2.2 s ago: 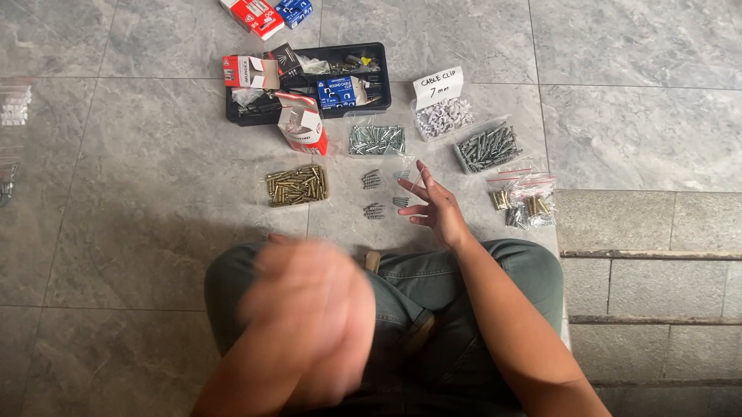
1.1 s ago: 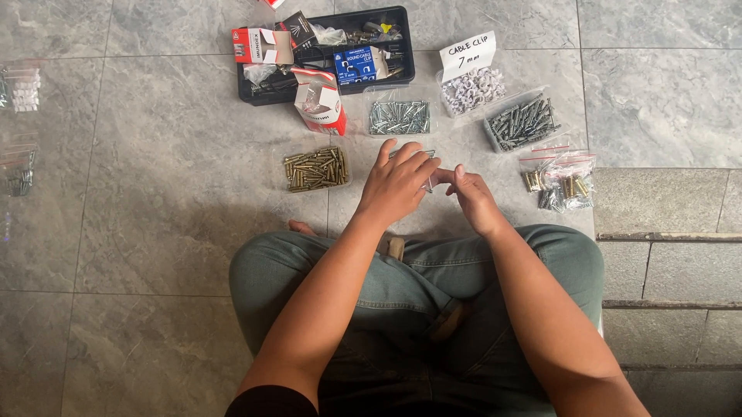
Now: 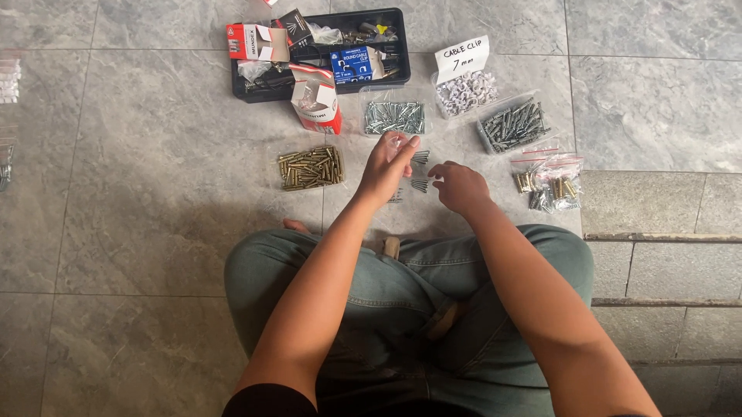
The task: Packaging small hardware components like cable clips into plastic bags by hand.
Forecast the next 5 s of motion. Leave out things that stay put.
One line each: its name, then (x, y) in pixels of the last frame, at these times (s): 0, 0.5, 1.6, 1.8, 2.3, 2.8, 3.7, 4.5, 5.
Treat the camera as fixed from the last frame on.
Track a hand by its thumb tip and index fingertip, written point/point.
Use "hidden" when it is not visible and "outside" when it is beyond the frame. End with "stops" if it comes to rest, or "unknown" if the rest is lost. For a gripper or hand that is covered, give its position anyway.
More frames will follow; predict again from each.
small clear zip bag with red seal: (400, 151) (404, 148) (405, 151) (403, 150) (401, 151) (399, 154) (399, 150) (415, 170) (410, 160)
small bunch of silver screws: (420, 184) (420, 184) hidden hidden (420, 186) (420, 180) (428, 171) (435, 156) (446, 145)
left hand: (418, 139)/(409, 142) (420, 140)/(421, 132) (423, 148)/(423, 143) (420, 147)/(419, 141) (420, 147)/(417, 143) (417, 150)/(414, 146) (417, 144)/(419, 142) (428, 177)/(426, 164) (425, 156)/(428, 150)
right hand: (437, 183)/(431, 176) (427, 183)/(427, 179) (416, 188)/(421, 176) (407, 202)/(417, 188) (414, 190)/(419, 182) (423, 184)/(422, 179) (432, 173)/(432, 166) (440, 155)/(439, 155) (450, 144)/(446, 140)

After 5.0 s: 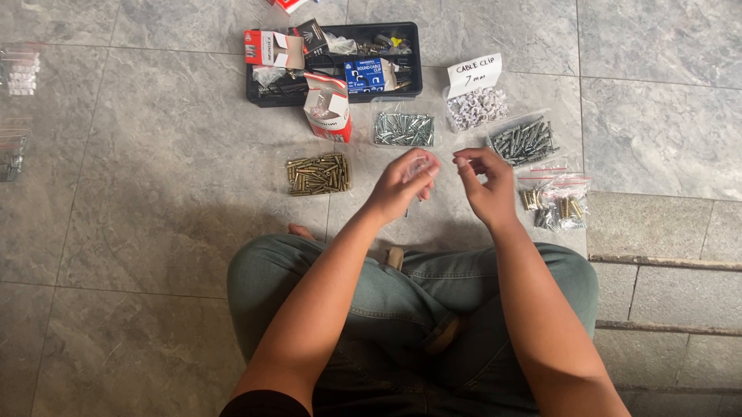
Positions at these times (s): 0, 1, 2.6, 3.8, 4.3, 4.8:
left hand: (435, 169)/(437, 163) (438, 188)/(428, 179) (437, 175)/(430, 170) stops

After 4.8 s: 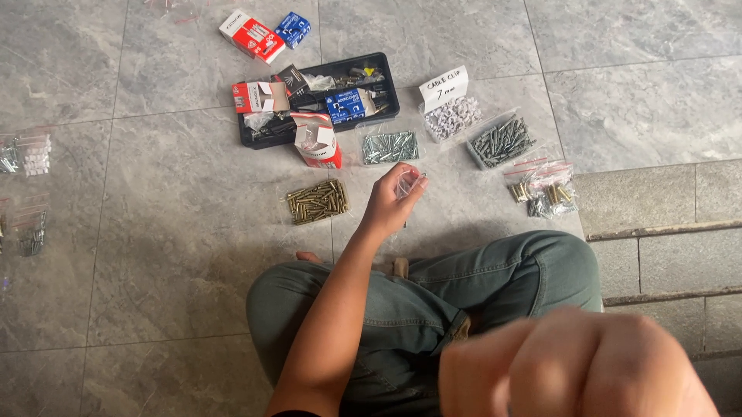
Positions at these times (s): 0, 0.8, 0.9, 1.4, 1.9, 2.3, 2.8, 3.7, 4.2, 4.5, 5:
small clear zip bag with red seal: (407, 184) (381, 167) (381, 168) (382, 168) (397, 175) (399, 178) (378, 168) (388, 173) (405, 180) (394, 173) (391, 175)
small bunch of grey wall plugs: hidden (401, 219) (401, 219) (401, 219) (443, 174) (401, 163) (408, 181) (415, 202) (410, 174) (411, 211) (411, 211)
left hand: (426, 180)/(419, 177) (393, 156)/(388, 155) (394, 157)/(390, 155) (395, 157)/(390, 155) (412, 167)/(401, 163) (414, 174)/(404, 166) (392, 156)/(387, 152) (404, 165)/(396, 163) (417, 182)/(411, 171) (412, 166)/(405, 163) (408, 167)/(402, 165)

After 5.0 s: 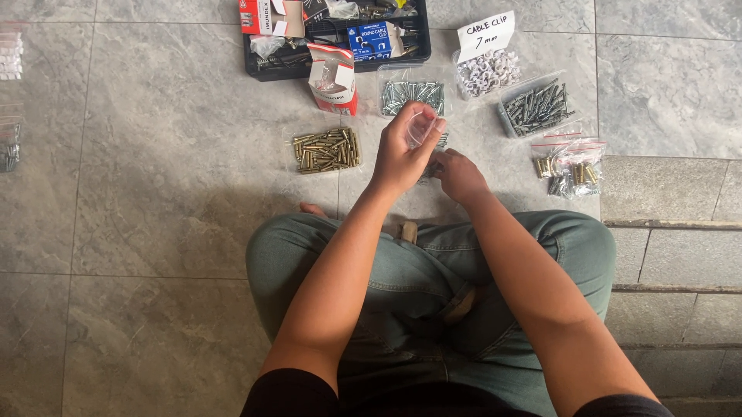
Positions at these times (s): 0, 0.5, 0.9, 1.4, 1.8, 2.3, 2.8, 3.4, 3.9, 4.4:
small clear zip bag with red seal: (421, 129) (426, 137) (435, 142) (419, 129) (419, 128) (427, 134) (432, 139) (419, 129) stops
small bunch of grey wall plugs: (429, 173) (452, 139) (444, 135) (423, 181) (427, 175) (472, 115) (449, 121) hidden hidden hidden
left hand: (443, 121)/(434, 118) (448, 129)/(437, 125) (453, 142)/(444, 132) (440, 121)/(434, 118) (441, 121)/(434, 119) (448, 128)/(439, 123) (450, 137)/(443, 129) (440, 121)/(434, 116) stops
right hand: (434, 173)/(432, 164) (454, 147)/(450, 141) (446, 138)/(443, 133) (421, 186)/(418, 166) (423, 181)/(425, 174) (466, 118)/(463, 109) (452, 121)/(448, 116) (433, 150)/(436, 141) (425, 179)/(428, 169) (428, 172)/(429, 170)

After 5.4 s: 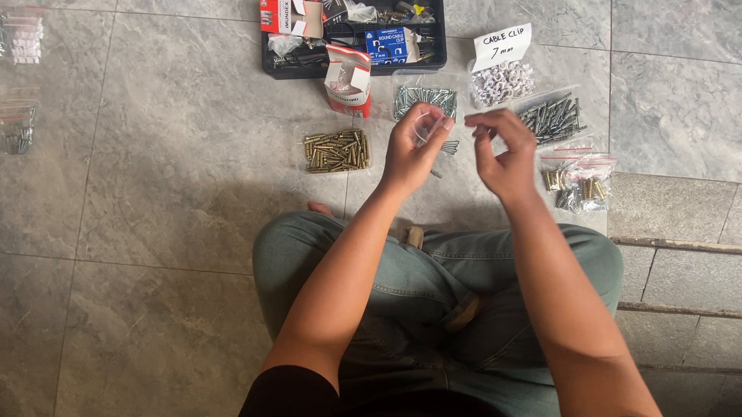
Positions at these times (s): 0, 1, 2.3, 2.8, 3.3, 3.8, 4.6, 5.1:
small clear zip bag with red seal: (429, 130) (444, 145) (463, 150) (468, 151) (470, 151) (472, 160) (472, 155) (472, 161)
small bunch of grey wall plugs: (436, 174) (472, 132) (466, 156) (470, 157) (469, 159) (468, 168) (471, 161) (467, 170)
left hand: (450, 122)/(444, 119) (463, 142)/(456, 135) (472, 138)/(477, 139) (467, 137)/(473, 139) (461, 136)/(464, 141) (474, 145)/(471, 151) (465, 140)/(468, 146) (476, 147)/(477, 147)
right hand: (474, 132)/(460, 127) (480, 138)/(482, 133) (485, 141)/(492, 138) (488, 140)/(493, 143) (492, 139)/(495, 143) (477, 148)/(482, 150) (493, 142)/(495, 145) (476, 150)/(481, 152)

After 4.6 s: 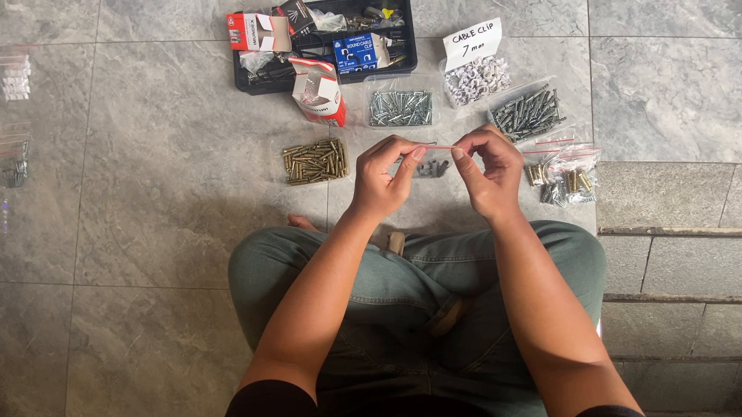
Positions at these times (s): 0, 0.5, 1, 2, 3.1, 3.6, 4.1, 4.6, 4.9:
small clear zip bag with red seal: (430, 162) (430, 169) (432, 160) (448, 159) (565, 176) stops
small bunch of grey wall plugs: (432, 168) (429, 177) (436, 165) (455, 168) hidden hidden hidden hidden hidden
left hand: (421, 148)/(425, 153) (433, 154)/(434, 154) (435, 159)/(436, 149) (426, 150)/(428, 136) (460, 182)/(464, 177) (443, 174)/(447, 168) (290, 111)/(283, 115) (317, 100)/(313, 92) (317, 97)/(314, 80)
right hand: (453, 146)/(457, 149) (436, 156)/(442, 158) (452, 148)/(456, 149) (455, 168)/(461, 162) (557, 191)/(566, 164) (471, 177)/(469, 153) (426, 186)/(423, 180) (412, 192)/(410, 188) (410, 194)/(409, 191)

